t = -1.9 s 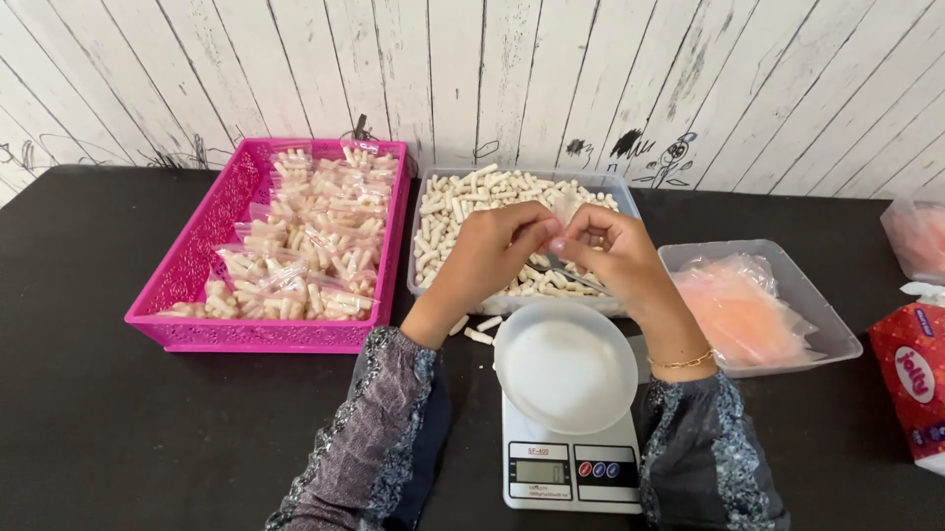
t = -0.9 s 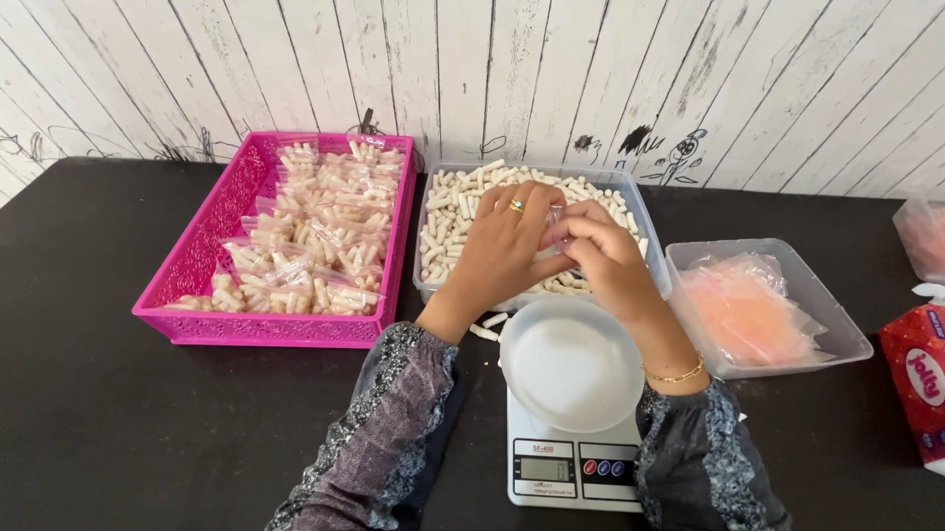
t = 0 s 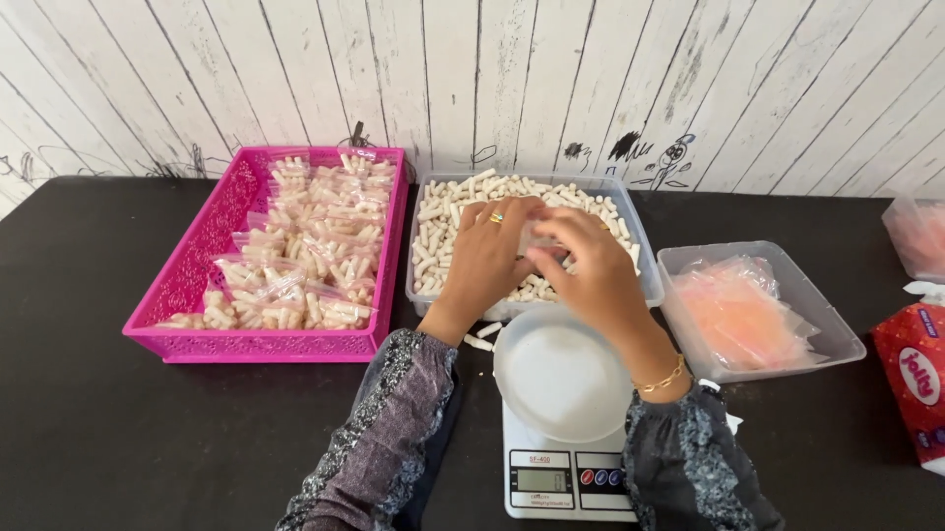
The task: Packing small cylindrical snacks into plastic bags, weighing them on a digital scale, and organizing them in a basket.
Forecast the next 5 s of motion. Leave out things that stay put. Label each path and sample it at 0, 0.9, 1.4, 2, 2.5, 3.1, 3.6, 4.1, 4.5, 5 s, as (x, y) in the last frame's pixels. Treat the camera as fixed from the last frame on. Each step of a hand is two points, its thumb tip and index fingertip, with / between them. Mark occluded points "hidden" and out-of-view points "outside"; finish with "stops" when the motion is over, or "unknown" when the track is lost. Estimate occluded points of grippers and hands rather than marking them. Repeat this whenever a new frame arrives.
small clear zip bag: (537, 239) (489, 223) (491, 223) (488, 223) (489, 222) (500, 232) (495, 228) (491, 222) (493, 225) (497, 234)
metal spoon: hidden (549, 259) (547, 242) (548, 256) (556, 259) (541, 205) (586, 211) (549, 261) (566, 244) (519, 203)
left hand: (540, 249)/(537, 207) (521, 228)/(487, 204) (519, 229)/(487, 206) (518, 229)/(487, 208) (515, 228)/(487, 207) (528, 245)/(497, 214) (521, 237)/(488, 212) (516, 230)/(485, 211) (517, 231)/(486, 212) (524, 243)/(493, 216)
right hand: (529, 249)/(534, 233) (570, 288)/(577, 292) (583, 247)/(582, 252) (563, 261)/(559, 264) (580, 258)/(578, 263) (571, 196)/(589, 205) (615, 213)/(623, 221) (558, 264)/(559, 267) (599, 244)/(596, 247) (553, 185)/(565, 198)

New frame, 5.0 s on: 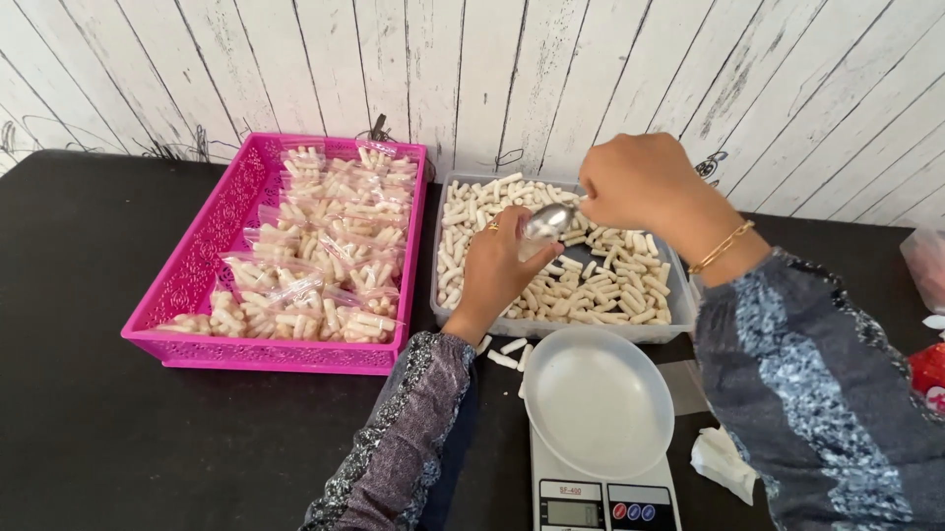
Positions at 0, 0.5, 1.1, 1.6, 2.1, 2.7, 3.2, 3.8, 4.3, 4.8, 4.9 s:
metal spoon: (561, 215) (627, 251) (584, 279) (616, 219) (576, 197) (562, 218) (605, 257) (607, 256) (581, 212) (574, 206) (573, 199)
right hand: (599, 198)/(612, 213) (654, 258)/(665, 258) (604, 282)/(601, 287) (643, 214)/(665, 237) (623, 198)/(622, 208) (601, 221)/(598, 224) (624, 266)/(632, 268) (624, 268)/(624, 271) (610, 206)/(618, 220) (626, 213)/(623, 219) (626, 207)/(622, 211)

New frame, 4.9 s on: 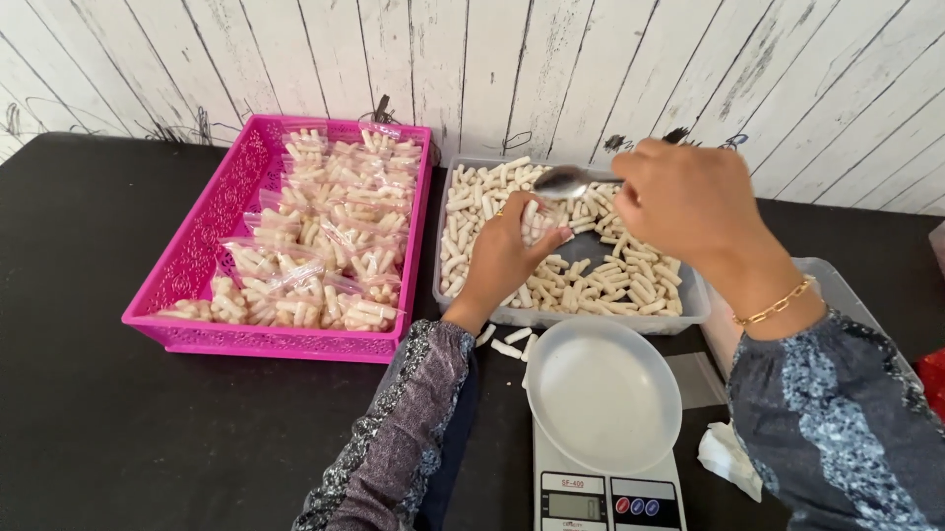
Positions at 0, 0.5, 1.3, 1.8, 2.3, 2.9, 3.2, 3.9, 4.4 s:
small clear zip bag: (542, 223) (540, 228) (530, 242) (593, 268) (620, 350) (610, 394) (602, 393) (603, 396) (595, 390)
metal spoon: (579, 181) (568, 199) (615, 274) stops
left hand: (573, 237)/(540, 210) (575, 232)/(544, 207) (522, 228)/(534, 186) (600, 225)/(586, 201) (632, 289)/(635, 292) (550, 321)/(539, 303) (539, 376)/(538, 331) (535, 362)/(523, 331) (551, 391)/(546, 342)
right hand: (637, 190)/(633, 194) (625, 205)/(636, 219) (639, 295)/(633, 290) (613, 254)/(622, 223) (647, 298)/(647, 295) (645, 360)/(639, 359) (634, 357)/(635, 361) (650, 343)/(649, 342) (598, 348)/(622, 363)

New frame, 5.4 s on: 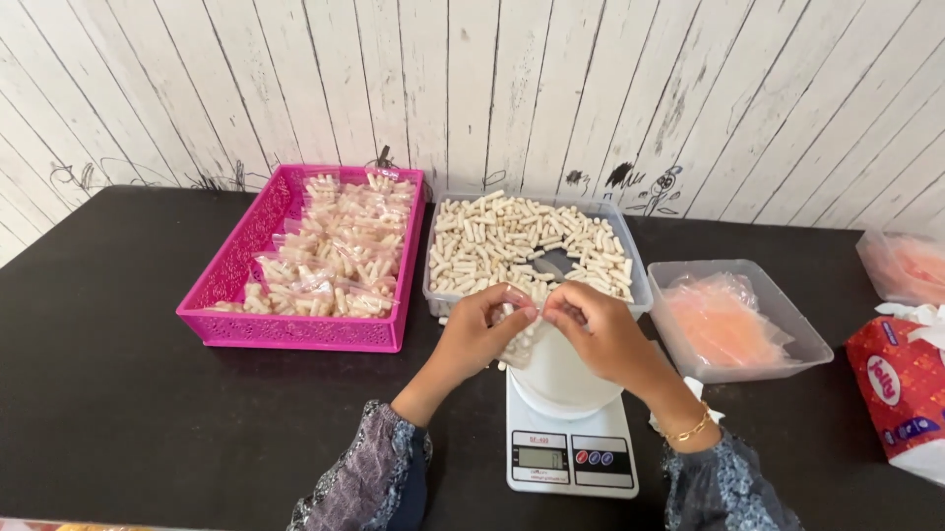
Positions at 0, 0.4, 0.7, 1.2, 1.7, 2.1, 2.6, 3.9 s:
small clear zip bag: (521, 333) (518, 334) (506, 334) (496, 334) (433, 286) (249, 230) (235, 298) (250, 298)
left hand: (536, 315)/(535, 306) (531, 322)/(530, 309) (519, 314)/(522, 305) (501, 308)/(510, 301) (394, 260)/(410, 240) (216, 278)/(219, 271) (216, 282)/(218, 268) (226, 289)/(233, 291)
right hand: (545, 314)/(545, 314) (538, 318)/(542, 323) (529, 322)/(533, 329) (510, 312)/(512, 312) (437, 270)/(436, 264) (268, 233)/(270, 227) (232, 283)/(231, 285) (265, 312)/(265, 308)

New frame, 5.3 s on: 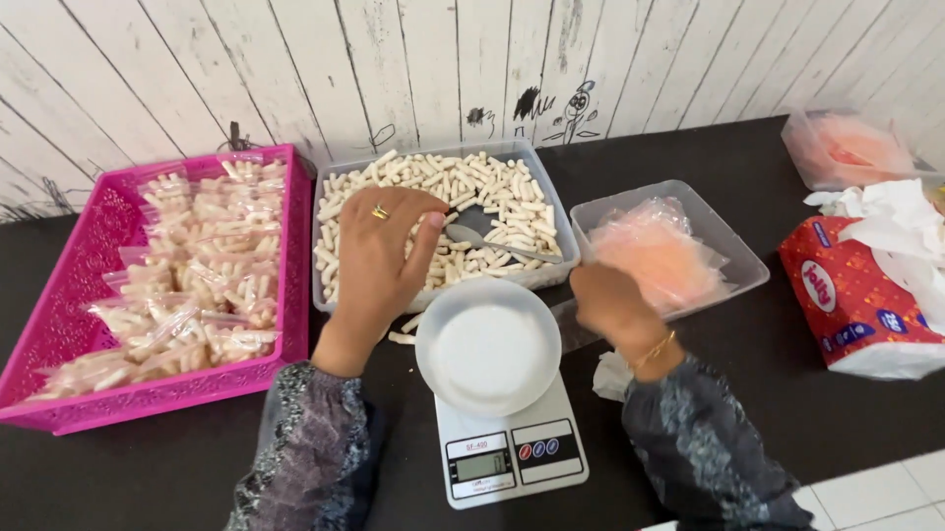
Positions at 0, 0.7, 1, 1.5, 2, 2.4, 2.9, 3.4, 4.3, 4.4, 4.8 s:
metal spoon: (495, 245) (495, 245) (495, 245) (495, 245) (496, 242) (521, 206) (506, 242) (480, 232) (455, 192) (458, 185) (443, 190)
small clear zip bag: (573, 324) (451, 219) (447, 215) (434, 219) (419, 219) (426, 218) (395, 240) (397, 267) (400, 240) (405, 222) (406, 222)
left hand: (438, 217)/(445, 211) (478, 234)/(476, 194) (430, 217)/(440, 211) (433, 221)/(432, 212) (414, 205)/(424, 221) (419, 207)/(426, 222) (397, 228)/(387, 226) (375, 245)/(390, 261) (385, 221)/(402, 227) (402, 223)/(400, 209) (443, 236)/(401, 210)
right hand: (577, 304)/(582, 305) (475, 214)/(481, 214) (460, 237)/(454, 196) (487, 241)/(496, 242) (525, 259)/(535, 261) (524, 182)/(535, 185) (516, 228)/(512, 232) (522, 214)/(516, 218) (493, 161)/(486, 166) (489, 157)/(482, 163) (478, 155)/(469, 160)

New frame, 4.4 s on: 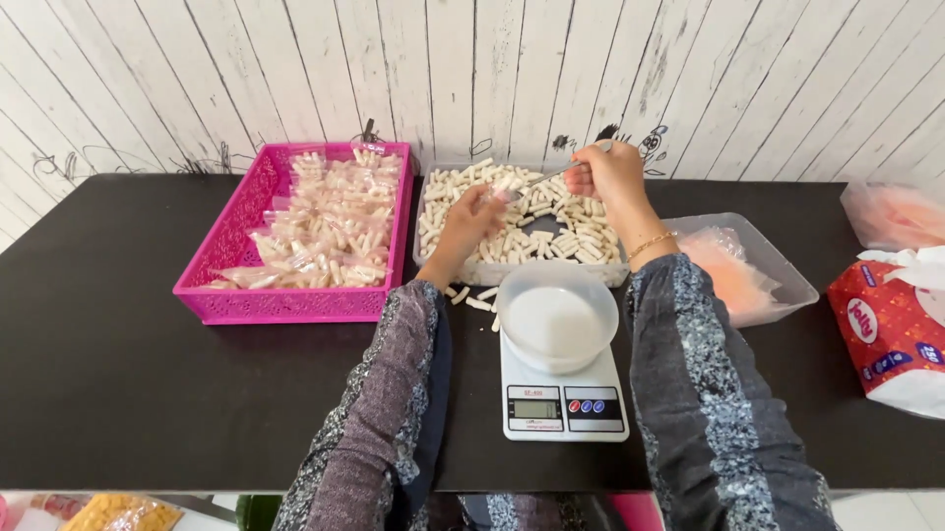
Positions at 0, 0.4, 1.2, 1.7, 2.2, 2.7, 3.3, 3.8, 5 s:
metal spoon: (549, 176) (537, 178) (527, 178) (558, 216) (555, 214) (544, 168) (634, 147) (616, 224) (617, 218)
small clear zip bag: (502, 199) (503, 199) (507, 194) (477, 196) (473, 199) (506, 209) (537, 241) (557, 303) (559, 302)
left hand: (501, 197)/(498, 190) (532, 213)/(500, 191) (536, 203)/(511, 190) (501, 200)/(476, 189) (493, 203)/(471, 194) (532, 222)/(502, 199) (561, 237)/(552, 215) (576, 325)/(569, 277) (583, 315)/(567, 282)
right hand: (580, 154)/(573, 159) (572, 152)/(564, 156) (545, 165)/(536, 166) (576, 202)/(566, 204) (584, 197)/(577, 203) (561, 137)/(561, 143) (688, 132)/(676, 135) (638, 207)/(629, 210) (660, 207)/(651, 210)

